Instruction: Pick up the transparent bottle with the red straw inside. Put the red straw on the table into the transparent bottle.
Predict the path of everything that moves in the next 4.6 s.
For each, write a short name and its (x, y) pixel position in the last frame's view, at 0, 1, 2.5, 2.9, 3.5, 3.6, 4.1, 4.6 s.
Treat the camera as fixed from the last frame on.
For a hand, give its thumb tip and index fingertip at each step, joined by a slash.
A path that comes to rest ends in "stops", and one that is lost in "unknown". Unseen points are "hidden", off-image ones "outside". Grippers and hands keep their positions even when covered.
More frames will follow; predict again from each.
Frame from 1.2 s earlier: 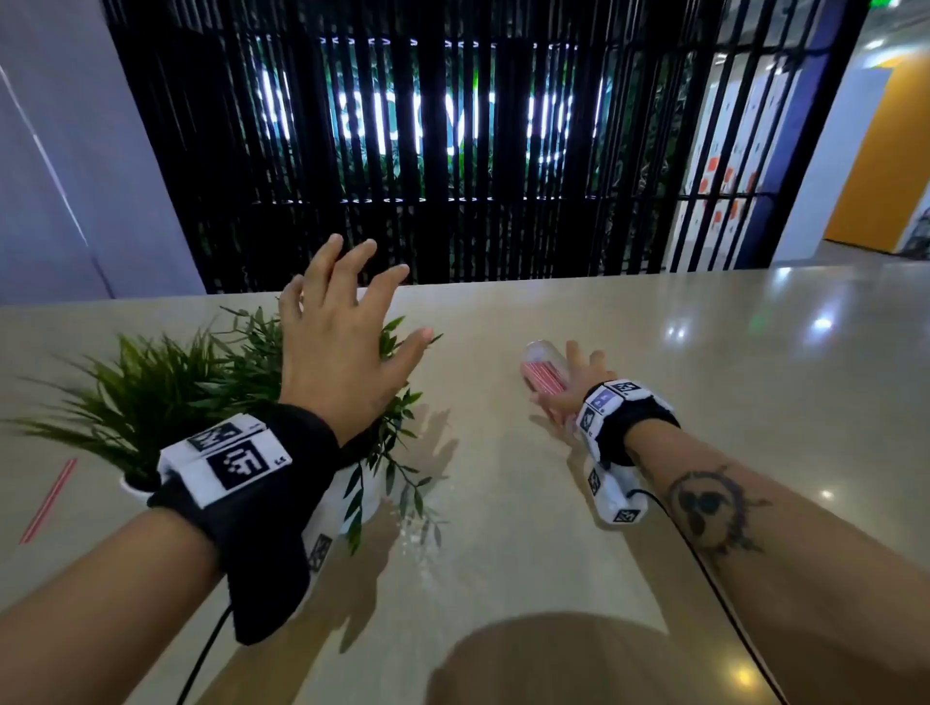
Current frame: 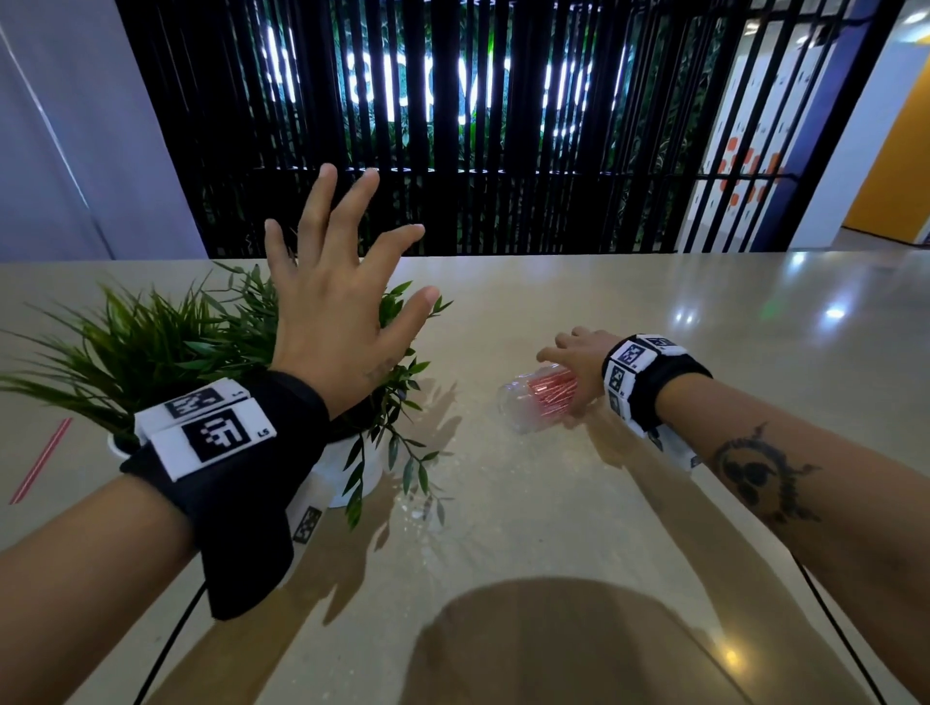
transparent bottle with red straws: (543, 395) (538, 297) outside outside outside outside outside outside
single red straw: (41, 459) (41, 459) (41, 459) (41, 459) (62, 449) (61, 451) outside outside
left hand: (432, 287)/(412, 239) (489, 290)/(465, 240) outside outside outside outside outside outside
right hand: (579, 433)/(550, 369) (495, 252)/(546, 249) outside outside outside outside outside outside

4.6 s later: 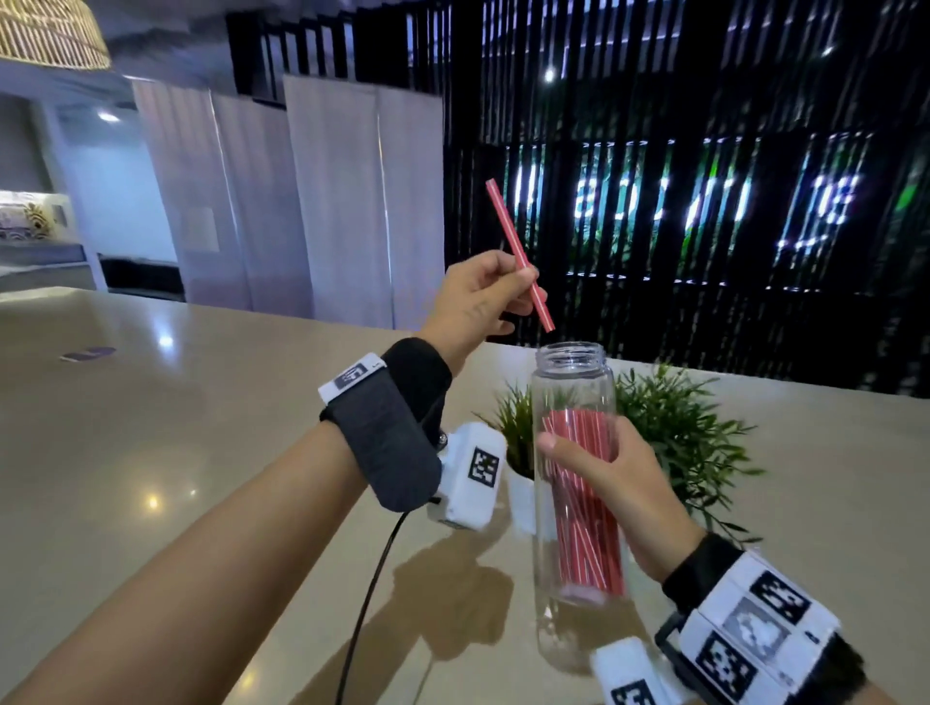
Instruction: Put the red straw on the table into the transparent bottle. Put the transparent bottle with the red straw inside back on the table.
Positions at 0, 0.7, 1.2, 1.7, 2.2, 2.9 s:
transparent bottle with red straws: (577, 475) outside outside outside (910, 504) (829, 526)
single red straw: (520, 256) outside hidden hidden hidden hidden
left hand: (532, 267)/(530, 285) outside outside outside outside/(906, 472) (812, 566)/(790, 507)
right hand: (541, 443)/(558, 418) outside outside outside (906, 502)/(913, 441) (847, 553)/(860, 511)

